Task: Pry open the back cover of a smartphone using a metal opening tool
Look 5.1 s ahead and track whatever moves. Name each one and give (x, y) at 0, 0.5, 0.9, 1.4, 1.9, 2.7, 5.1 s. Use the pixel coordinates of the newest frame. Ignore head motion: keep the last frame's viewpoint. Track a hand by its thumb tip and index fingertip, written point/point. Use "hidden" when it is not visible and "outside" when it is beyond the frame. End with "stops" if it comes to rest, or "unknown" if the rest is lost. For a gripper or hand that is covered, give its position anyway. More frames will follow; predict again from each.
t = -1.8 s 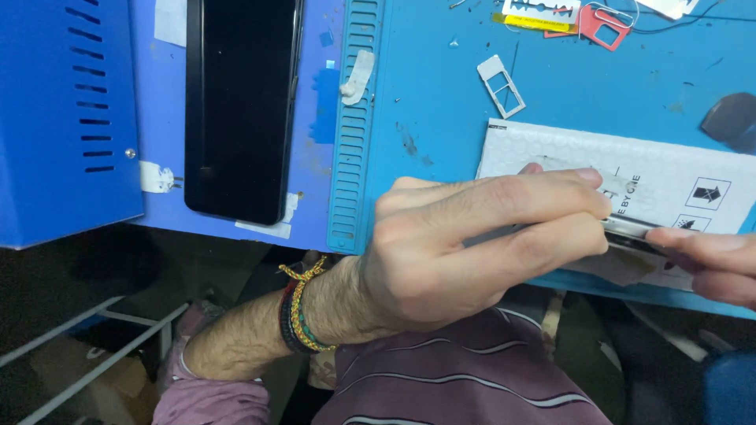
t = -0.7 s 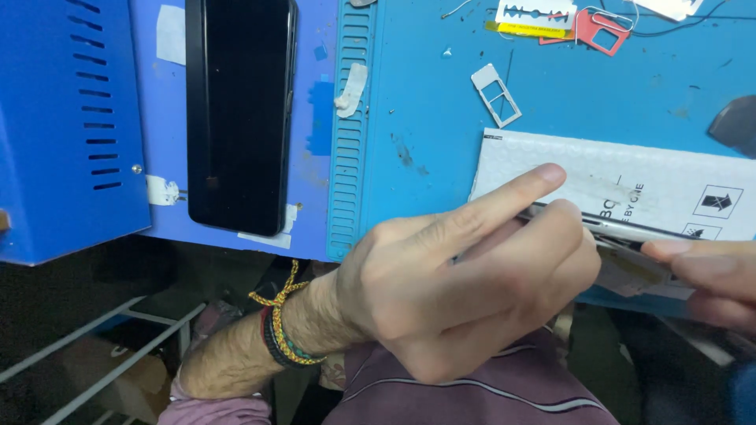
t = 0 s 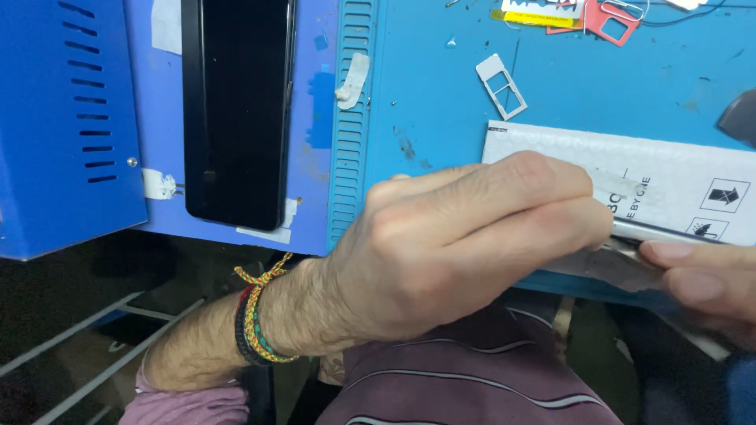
white smartphone with blue logo: (628, 235) (641, 232) (639, 231) (646, 226) (639, 238) (622, 226) (633, 211)
left hand: (564, 200)/(592, 232) (542, 184)/(589, 232) (565, 196)/(592, 233) (572, 193)/(602, 239) (566, 205)/(589, 246) (539, 254)/(596, 244) (548, 173)/(577, 225)
right hand: (675, 285)/(646, 260) (714, 294)/(673, 235) (704, 294)/(669, 230) (724, 296)/(692, 265) (730, 281)/(686, 229) (744, 268)/(686, 235) (740, 260)/(691, 216)

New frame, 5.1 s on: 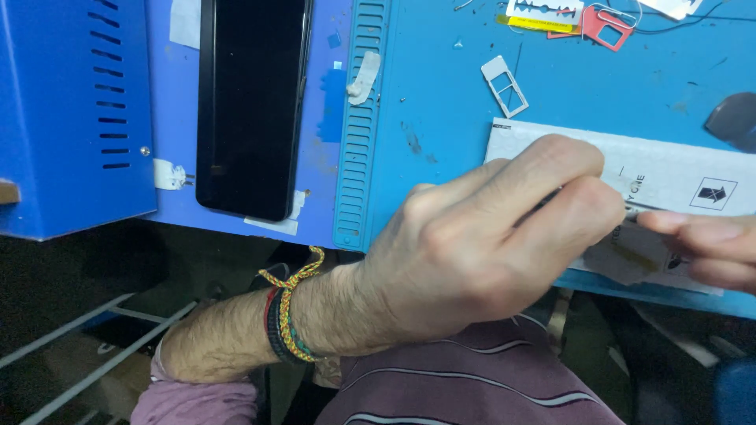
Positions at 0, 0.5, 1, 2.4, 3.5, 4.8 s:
white smartphone with blue logo: (630, 216) (625, 200) (622, 200) (696, 239) (594, 204) (597, 192)
metal pry tool: hidden hidden hidden outside (683, 339) (690, 378)
razor blade with yellow tape: (626, 259) (626, 259) (626, 259) hidden (614, 295) (452, 111)
left hand: (555, 173)/(582, 222) (542, 231)/(535, 173) (571, 236)/(565, 160) (741, 267)/(751, 69) (630, 342)/(618, 308) (612, 251)/(663, 161)
right hand: (729, 267)/(683, 225) (726, 238)/(685, 205) (731, 212)/(744, 185) outside (648, 267)/(673, 275) (647, 284)/(668, 292)

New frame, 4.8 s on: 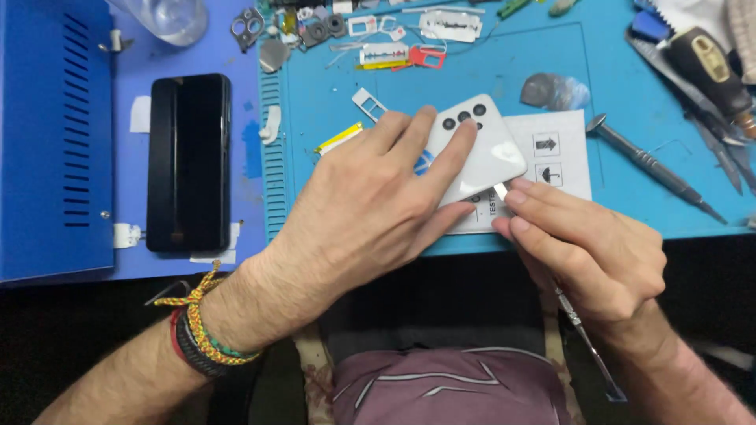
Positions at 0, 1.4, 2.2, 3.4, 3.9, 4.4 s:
white smartphone with blue logo: (437, 159) (422, 158) (393, 161) (392, 146) (389, 141) (399, 145)
metal pry tool: (558, 289) (587, 254) hidden hidden hidden (591, 125)
left hand: (473, 206)/(465, 123) (442, 137)/(451, 158) (455, 137)/(455, 155) (455, 106)/(446, 129) (461, 108)/(451, 136) (471, 105)/(456, 140)
right hand: (500, 221)/(511, 219) (515, 191)/(536, 184) (577, 192)/(573, 175) (578, 175)/(578, 188) unknown

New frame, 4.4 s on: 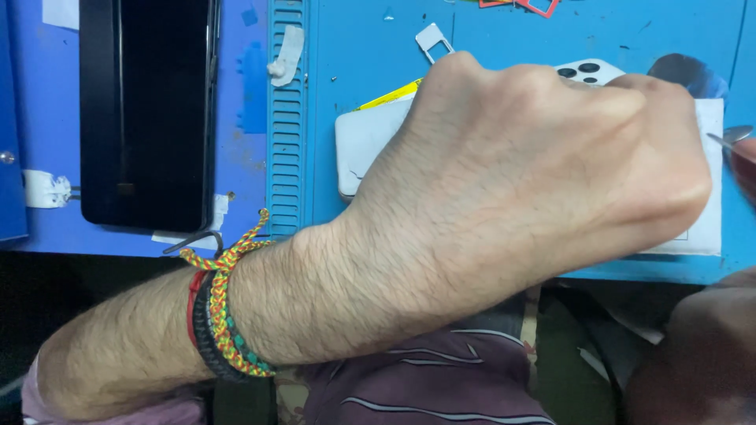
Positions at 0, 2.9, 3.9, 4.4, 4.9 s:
white smartphone with blue logo: (490, 132) (467, 141) (475, 141) (481, 132) (482, 135)
metal pry tool: (735, 144) hidden (699, 203) (738, 258) (746, 237)
left hand: (633, 97)/(591, 145) (590, 128)/(575, 204) (615, 119)/(579, 129) (565, 106)/(568, 120) (585, 119)/(579, 148)
right hand: (728, 223)/(724, 162) (681, 233)/(674, 138) (695, 216)/(668, 218) (684, 216)/(716, 208) (690, 215)/(730, 195)

